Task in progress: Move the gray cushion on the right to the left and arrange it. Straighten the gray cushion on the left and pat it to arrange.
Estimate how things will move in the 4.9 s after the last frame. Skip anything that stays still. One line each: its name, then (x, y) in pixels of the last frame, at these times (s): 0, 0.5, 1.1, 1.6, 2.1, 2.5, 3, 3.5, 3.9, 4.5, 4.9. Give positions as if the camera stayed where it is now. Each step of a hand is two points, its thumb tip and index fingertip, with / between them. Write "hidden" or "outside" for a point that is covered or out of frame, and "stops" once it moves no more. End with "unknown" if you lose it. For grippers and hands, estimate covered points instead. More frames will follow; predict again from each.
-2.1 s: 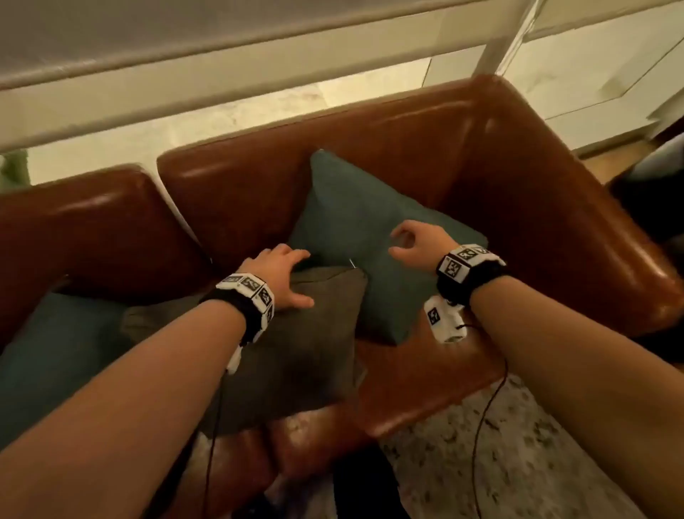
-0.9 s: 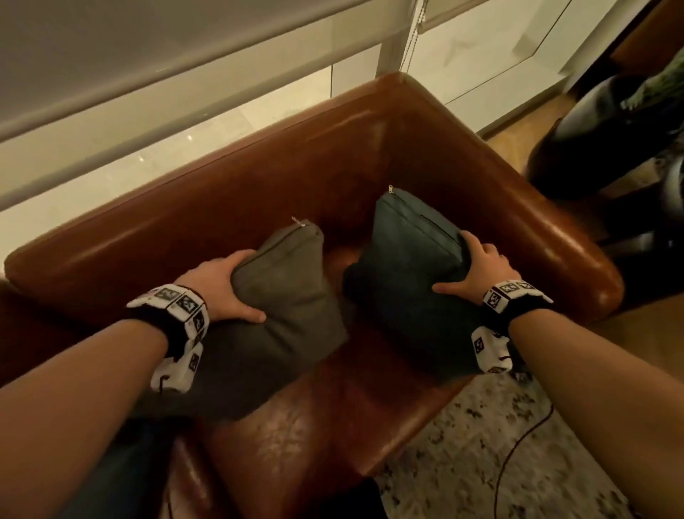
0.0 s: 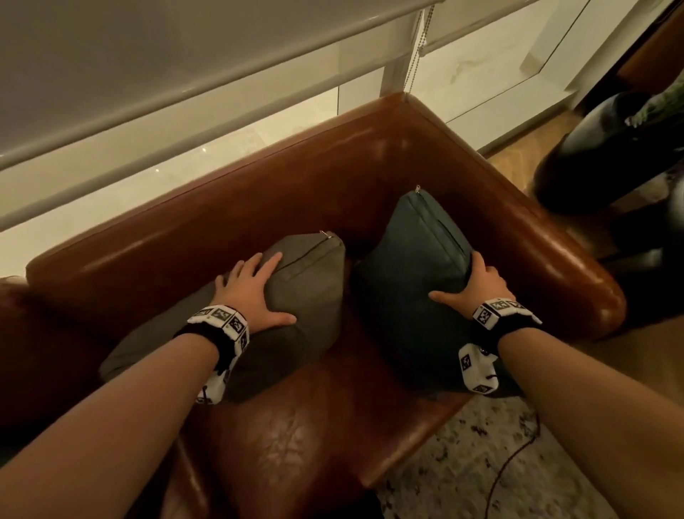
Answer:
green cushion: (422, 294) (406, 286) hidden hidden hidden hidden hidden hidden hidden hidden hidden
gray cushion: (256, 326) (249, 303) (249, 303) (249, 303) (249, 303) hidden hidden hidden hidden hidden hidden
left hand: (296, 320)/(280, 252) (97, 404)/(82, 364) outside outside outside outside outside outside outside outside outside
right hand: (428, 295)/(472, 251) (246, 319)/(236, 261) outside outside outside outside outside outside outside outside outside

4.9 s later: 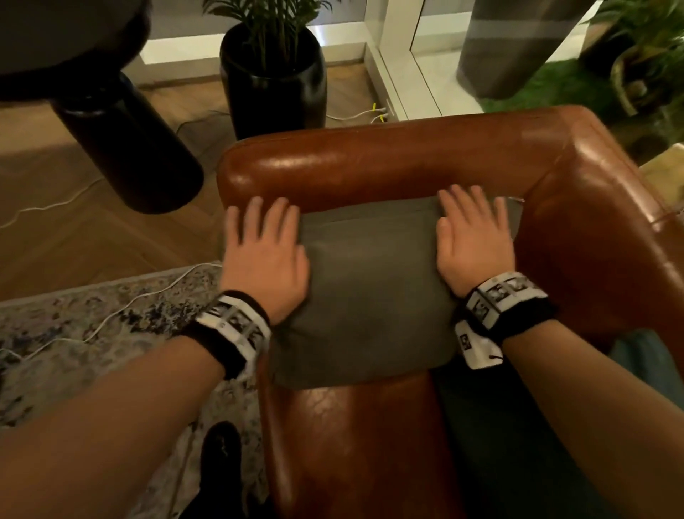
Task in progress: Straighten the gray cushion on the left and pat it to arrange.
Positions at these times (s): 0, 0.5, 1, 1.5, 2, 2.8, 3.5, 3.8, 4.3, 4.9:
left hand: (305, 249)/(292, 210) (290, 246)/(281, 213) (318, 285)/(318, 237) (326, 330)/(328, 289) (332, 370)/(341, 337) (344, 300)/(356, 257) (348, 249)/(350, 212) (266, 219)/(243, 188) (233, 236)/(229, 229) (232, 224)/(235, 221)
right hand: (440, 221)/(442, 193) (468, 217)/(473, 192) (452, 264)/(468, 230) (416, 300)/(440, 268) (367, 355)/(394, 328) (388, 276)/(399, 235) (418, 233)/(416, 203) (453, 215)/(471, 185) (507, 205)/(500, 212) (520, 195)/(516, 200)

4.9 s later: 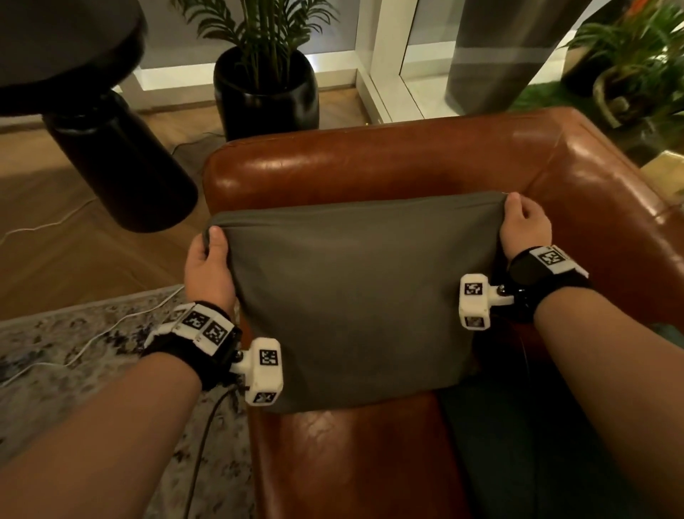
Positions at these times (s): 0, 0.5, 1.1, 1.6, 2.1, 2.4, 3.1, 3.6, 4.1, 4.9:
gray cushion: (358, 297) (368, 292) (385, 303) (381, 306) (365, 303) (364, 303) (343, 310) (328, 326) (336, 330) (339, 318)
left hand: (213, 224)/(219, 223) (245, 263)/(240, 255) (296, 355)/(262, 311) (265, 324)/(257, 304) (224, 224)/(227, 227) (330, 280)/(309, 218) (289, 244)/(278, 229) (504, 230)/(480, 212) (501, 201)/(486, 198) (462, 219)/(456, 180)
right hand: (515, 189)/(512, 198) (346, 253)/(354, 215) (205, 230)/(219, 220) (199, 220)/(217, 208) (356, 224)/(360, 203) (370, 225)/(370, 203) (505, 219)/(513, 196) (480, 289)/(485, 276) (470, 260)/(488, 234) (464, 229)/(474, 194)

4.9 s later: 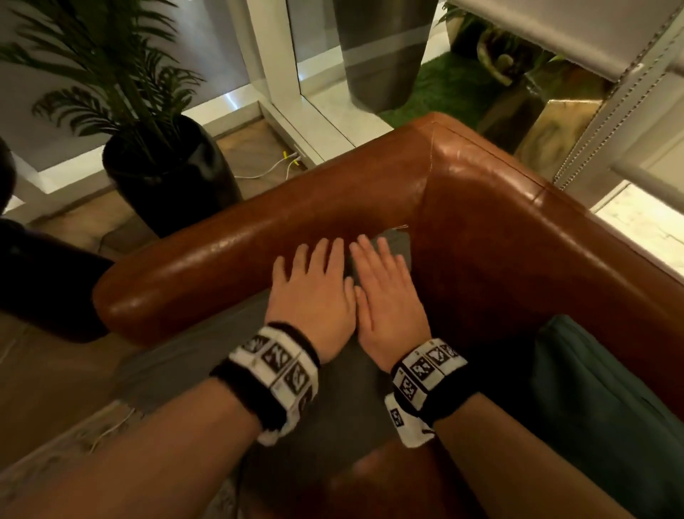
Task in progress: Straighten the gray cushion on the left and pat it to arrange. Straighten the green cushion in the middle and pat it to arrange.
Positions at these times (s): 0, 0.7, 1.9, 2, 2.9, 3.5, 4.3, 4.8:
green cushion: (593, 412) (593, 412) (593, 412) outside outside outside outside outside
gray cushion: (305, 369) (309, 359) (325, 298) stops
left hand: (350, 278)/(336, 237) (111, 379)/(113, 395) (528, 450)/(506, 377) (551, 425)/(524, 368) outside (605, 369)/(570, 346) (552, 355)/(550, 358) (542, 381)/(543, 375)
right hand: (356, 287)/(357, 246) (282, 318)/(278, 278) outside outside outside outside outside outside

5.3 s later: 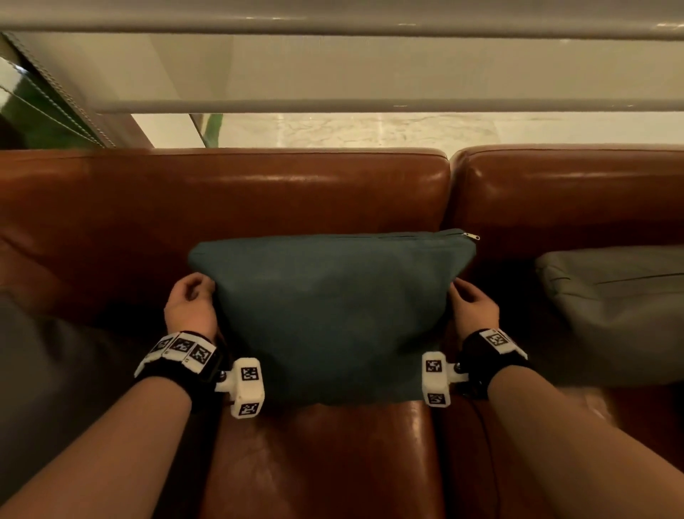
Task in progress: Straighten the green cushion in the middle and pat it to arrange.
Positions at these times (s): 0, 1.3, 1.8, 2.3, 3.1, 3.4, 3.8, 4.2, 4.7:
green cushion: (333, 316) (338, 308) (334, 307) (331, 307) (334, 290) (340, 285) (338, 310) (339, 305) (337, 313)
left hand: (206, 276)/(205, 272) (256, 272)/(259, 237) (278, 265)/(278, 234) (327, 327)/(329, 285) (260, 375)/(229, 350) (312, 395)/(314, 364) (322, 342)/(317, 298) (245, 287)/(240, 245) (190, 272)/(200, 275)
right hand: (448, 279)/(453, 274) (427, 244)/(432, 218) (382, 250)/(386, 224) (342, 334)/(346, 297) (396, 365)/(414, 342) (342, 386)/(341, 365) (355, 322)/(364, 288) (411, 273)/(425, 236) (468, 234)/(457, 252)

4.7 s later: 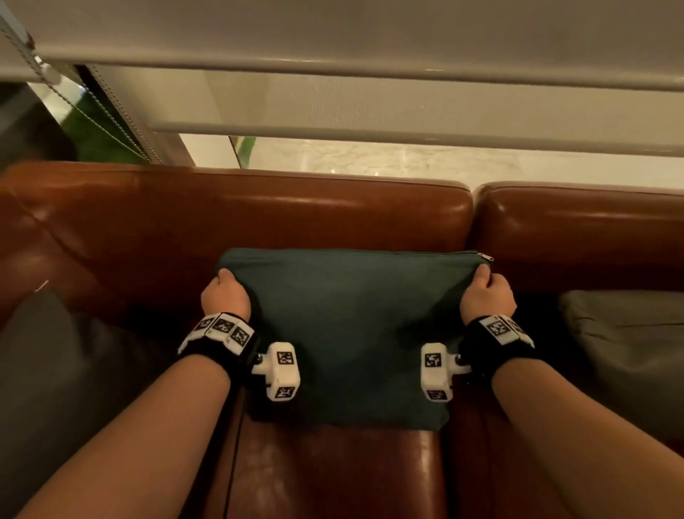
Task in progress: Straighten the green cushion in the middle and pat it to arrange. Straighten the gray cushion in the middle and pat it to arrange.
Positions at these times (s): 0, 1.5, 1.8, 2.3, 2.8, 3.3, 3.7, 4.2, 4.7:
gray cushion: (628, 353) (628, 353) (628, 353) (537, 328) (525, 351) (536, 349) (516, 340) (518, 347) (511, 359)
green cushion: (353, 334) (334, 331) stops
left hand: (218, 283)/(226, 286) (406, 325)/(409, 288) (607, 376)/(549, 322) (608, 325)/(570, 304) (599, 341)/(546, 321) (649, 339)/(616, 295) outside/(677, 303) (569, 333)/(517, 320) (543, 293)/(506, 308)
right hand: (489, 266)/(477, 283) (528, 280)/(518, 264) outside outside outside outside outside outside outside

